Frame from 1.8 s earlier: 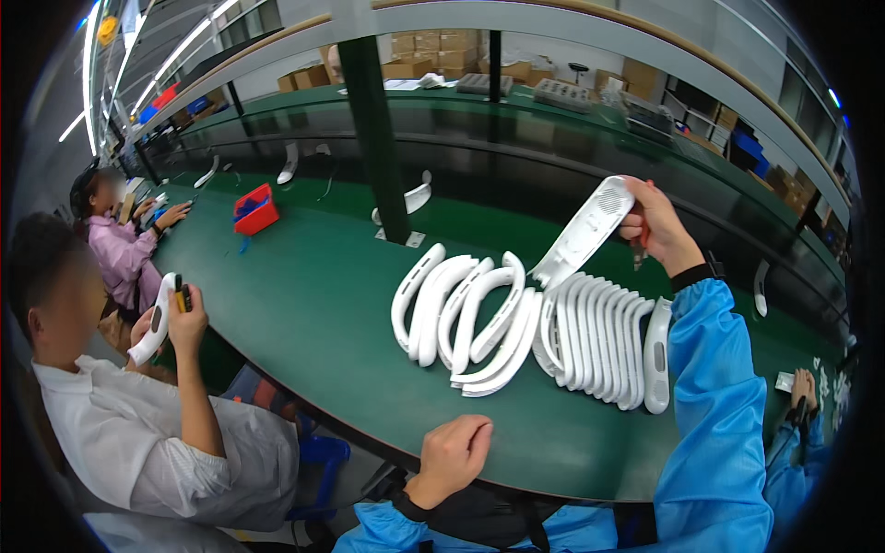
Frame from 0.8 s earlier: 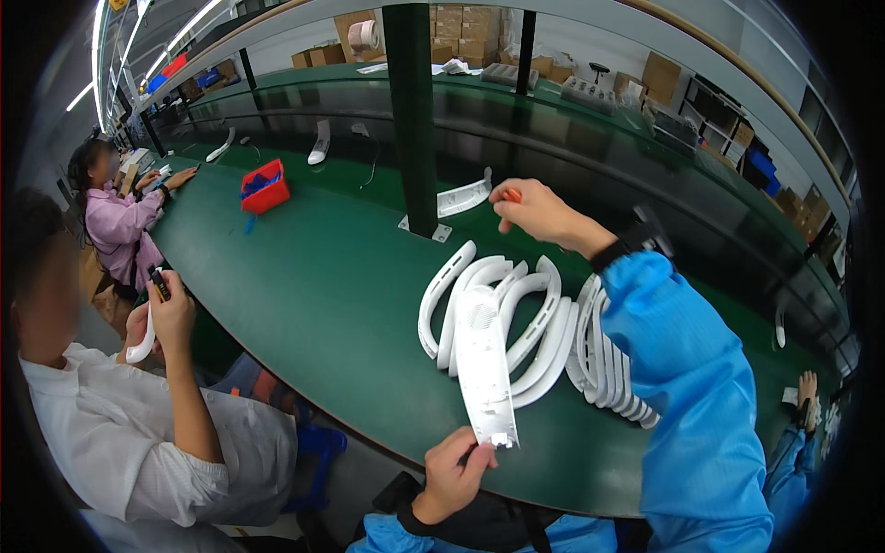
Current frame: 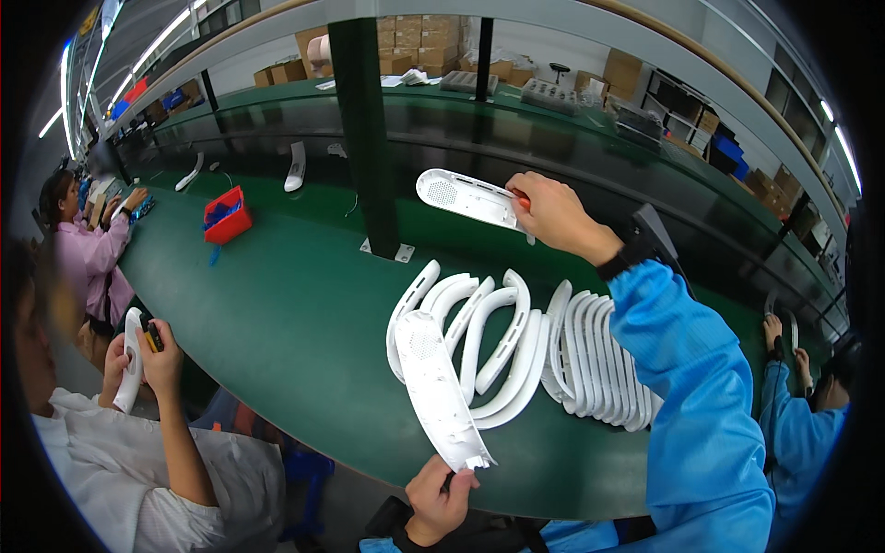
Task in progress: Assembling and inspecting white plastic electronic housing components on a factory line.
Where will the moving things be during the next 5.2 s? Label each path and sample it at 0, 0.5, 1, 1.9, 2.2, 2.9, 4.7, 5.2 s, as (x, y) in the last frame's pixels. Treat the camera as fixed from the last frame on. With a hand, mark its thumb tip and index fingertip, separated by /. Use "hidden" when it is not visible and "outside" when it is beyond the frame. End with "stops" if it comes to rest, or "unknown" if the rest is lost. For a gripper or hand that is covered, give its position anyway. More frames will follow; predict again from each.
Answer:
white plastic housing shell: (438, 391) (435, 386) (443, 382) (459, 372) (459, 372) (462, 371) stops
white plastic housing shell: (473, 199) (585, 293) (609, 323) (549, 399) (555, 399) (559, 400) (563, 402) (577, 396)
orange-handled cutting pliers: (523, 203) (592, 294) (599, 314) (575, 397) (576, 398) (579, 400) (582, 405) (589, 401)
right hand: (520, 204)/(515, 193) (581, 281)/(585, 266) (577, 307)/(588, 291) (551, 398)/(562, 383) (553, 399)/(564, 383) (552, 401)/(565, 386) (556, 406)/(568, 389) (563, 399)/(573, 383)

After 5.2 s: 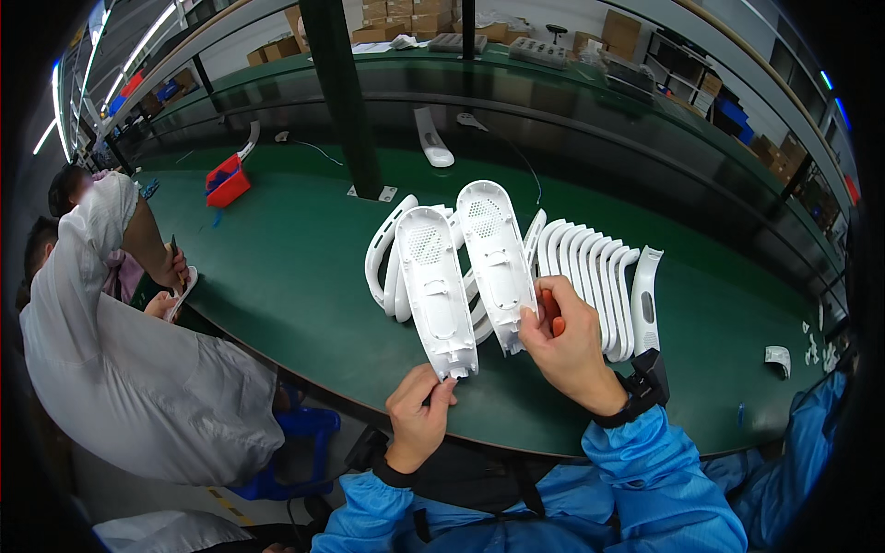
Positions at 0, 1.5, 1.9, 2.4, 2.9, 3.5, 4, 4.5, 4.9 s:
white plastic housing shell: (437, 292) (423, 301) stops
white plastic housing shell: (498, 264) (622, 219) (643, 212) (665, 207) (687, 199) (724, 186) (717, 203) (702, 199) (686, 206)
orange-handled cutting pliers: (553, 314) (618, 271) (629, 264) (643, 262) (655, 255) (690, 227) (695, 236) (688, 222) hidden
left hand: (450, 379)/(450, 374) (441, 384)/(443, 381) (441, 380)/(444, 376) (441, 380)/(444, 373) (439, 380)/(442, 374) (436, 377)/(439, 375) (440, 383)/(443, 391) (436, 380)/(440, 377) (436, 381)/(439, 378)
right hand: (526, 311)/(536, 295) (597, 267)/(608, 258) (609, 260)/(620, 251) (622, 255)/(634, 248) (636, 250)/(647, 242) (676, 222)/(686, 218) (685, 229)/(694, 227) (680, 220)/(687, 218) (674, 214)/(681, 208)

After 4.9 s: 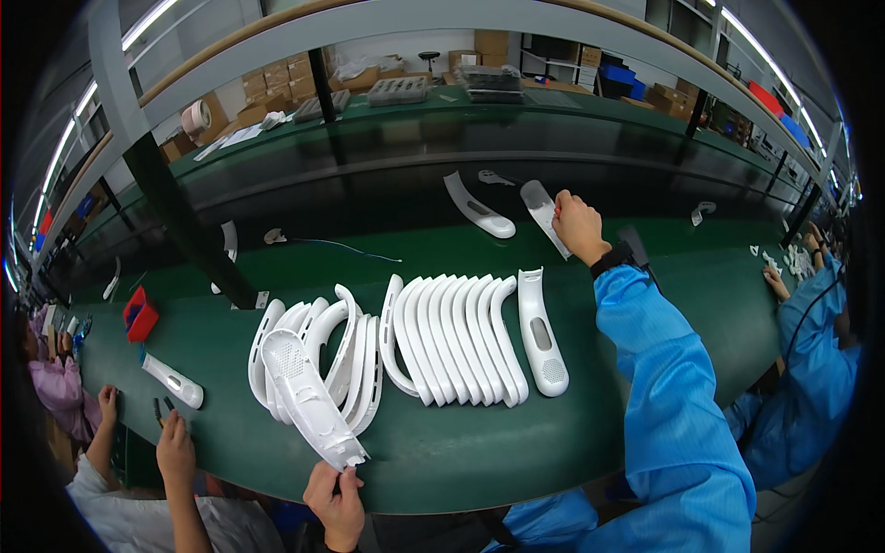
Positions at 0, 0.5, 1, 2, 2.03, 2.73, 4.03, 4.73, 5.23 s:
white plastic housing shell: (310, 401) (335, 390) (330, 399) (470, 479) (475, 483) (462, 500) (462, 506) (461, 507) (467, 502)
white plastic housing shell: (545, 217) (552, 227) (589, 264) (589, 264) (589, 264) (589, 264) hidden hidden hidden
white housing shell with window: (477, 209) (477, 209) (501, 208) (577, 321) stops
orange-handled cutting pliers: hidden hidden hidden (512, 422) (501, 426) (466, 460) (441, 507) (425, 506) (453, 504)
left hand: (345, 468)/(348, 464) (362, 466)/(359, 462) (360, 471)/(357, 465) (464, 544)/(459, 538) (470, 548)/(465, 541) (435, 515)/(489, 507) (437, 518)/(489, 519) (443, 520)/(493, 527) (448, 521)/(498, 515)
right hand: (557, 214)/(563, 205) (562, 213)/(569, 202) (528, 232)/(539, 219) (496, 431)/(495, 403) (479, 439)/(478, 408) (462, 464)/(454, 448) (478, 489)/(447, 492) (431, 509)/(424, 492) (483, 490)/(462, 468)

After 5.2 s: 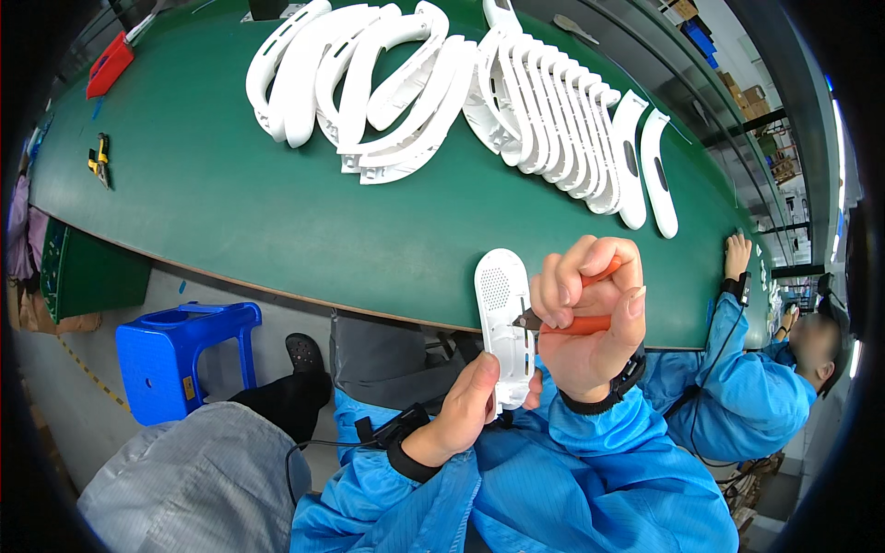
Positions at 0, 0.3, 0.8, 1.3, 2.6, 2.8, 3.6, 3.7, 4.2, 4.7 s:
white plastic housing shell: (506, 329) (506, 329) (506, 328) (506, 330) (491, 300) (489, 292) (487, 287) (486, 287) (492, 283) (496, 282)
orange-handled cutting pliers: (570, 315) (568, 315) (565, 324) (567, 317) (596, 297) (573, 324) (551, 332) (550, 336) (540, 342) (542, 336)
left hand: (482, 353)/(534, 358) (483, 354)/(532, 360) (484, 356)/(528, 360) (485, 357)/(530, 356) (466, 356)/(514, 365) (467, 348)/(516, 358) (469, 350)/(513, 353) (471, 352)/(513, 348) (474, 355)/(514, 345) (473, 355)/(513, 355)
right hand: (657, 292)/(588, 261) (650, 288)/(590, 265) (647, 307)/(591, 280) (658, 297)/(602, 271) (697, 267)/(616, 233) (667, 305)/(571, 269) (645, 320)/(578, 283) (644, 325)/(579, 284) (645, 351)/(580, 306) (654, 332)/(586, 290)

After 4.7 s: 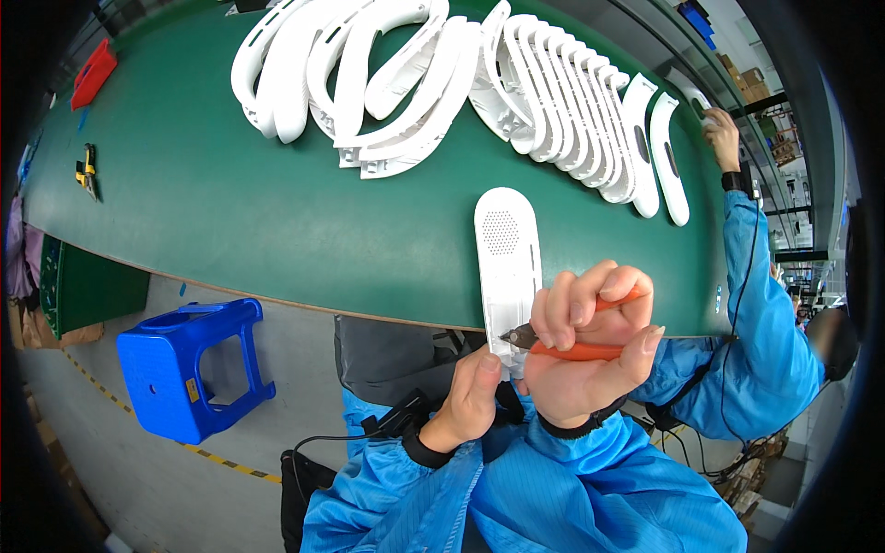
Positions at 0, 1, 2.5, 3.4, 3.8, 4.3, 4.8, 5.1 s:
orange-handled cutting pliers: (564, 339) (563, 348) (595, 338) (594, 335) (583, 323) (575, 323) stops
right hand: (680, 334)/(609, 289) (666, 366)/(601, 308) (683, 340)/(601, 299) (678, 342)/(607, 308) (664, 324)/(589, 288) (679, 300)/(599, 278) (669, 301)/(592, 277) (661, 316)/(582, 283)

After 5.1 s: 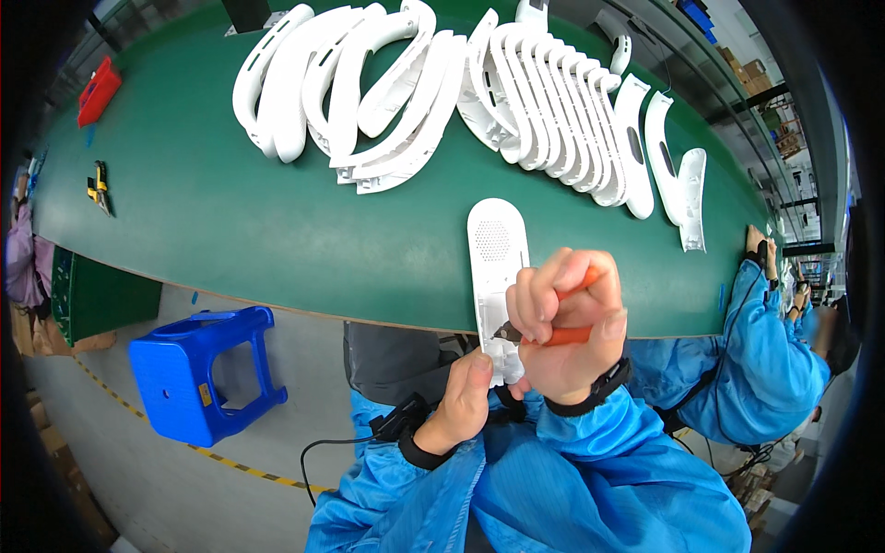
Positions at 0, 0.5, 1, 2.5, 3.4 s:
white plastic housing shell: (498, 288) (614, 337) (651, 313) (721, 93) hidden
white housing shell with window: (532, 11) (532, 11) (532, 11) (532, 11) (789, 107)
orange-handled cutting pliers: (556, 326) (620, 343) (630, 321) (671, 119) (712, 95)
left hand: (475, 355)/(520, 364) (538, 400)/(514, 336) (544, 414)/(560, 359) (491, 278)/(491, 287) (474, 277)/(461, 293)
right hand: (641, 319)/(566, 287) (588, 367)/(556, 284) (607, 330)/(561, 281) (672, 122)/(674, 126) (703, 90)/(700, 97)

